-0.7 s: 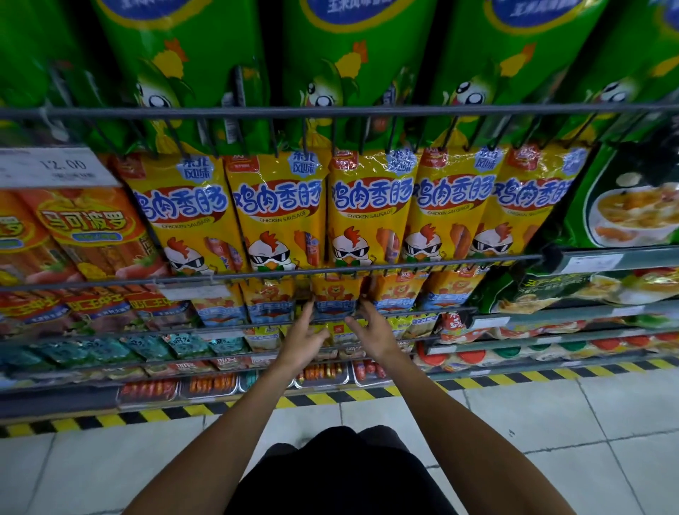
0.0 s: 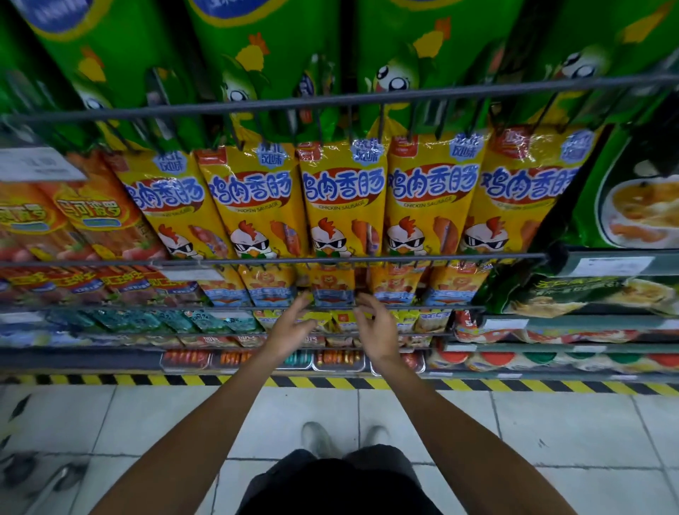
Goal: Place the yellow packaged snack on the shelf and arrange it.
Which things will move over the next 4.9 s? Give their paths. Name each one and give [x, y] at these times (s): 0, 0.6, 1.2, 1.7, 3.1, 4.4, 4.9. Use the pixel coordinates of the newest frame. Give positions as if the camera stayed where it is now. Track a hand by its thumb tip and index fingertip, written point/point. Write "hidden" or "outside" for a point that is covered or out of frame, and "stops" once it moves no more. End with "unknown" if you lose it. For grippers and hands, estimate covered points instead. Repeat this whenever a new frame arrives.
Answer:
left hand: [314, 322]/[306, 292] [255, 308]/[242, 288] [254, 310]/[245, 286] [264, 305]/[255, 284] [209, 309]/[205, 290] [141, 332]/[138, 304] [146, 313]/[151, 287]
right hand: [355, 309]/[359, 297] [293, 311]/[306, 296] [288, 293]/[292, 300] [283, 298]/[294, 300] [236, 294]/[242, 299] [197, 322]/[201, 307] [159, 304]/[184, 289]

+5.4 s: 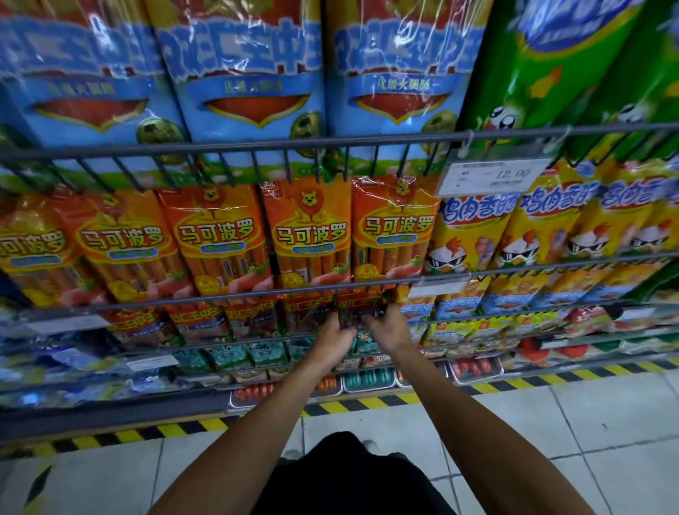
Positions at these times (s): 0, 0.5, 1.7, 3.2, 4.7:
red sausage pack: [253, 316] [253, 316] [253, 316] [252, 312] [238, 316]
left hand: [353, 330]/[340, 313] [355, 331]/[335, 312] [306, 349]/[300, 316] [248, 354]/[236, 324] [178, 374]/[180, 330]
right hand: [364, 315]/[370, 310] [360, 326]/[372, 306] [311, 334]/[335, 310] [259, 323]/[269, 328] [180, 372]/[207, 323]

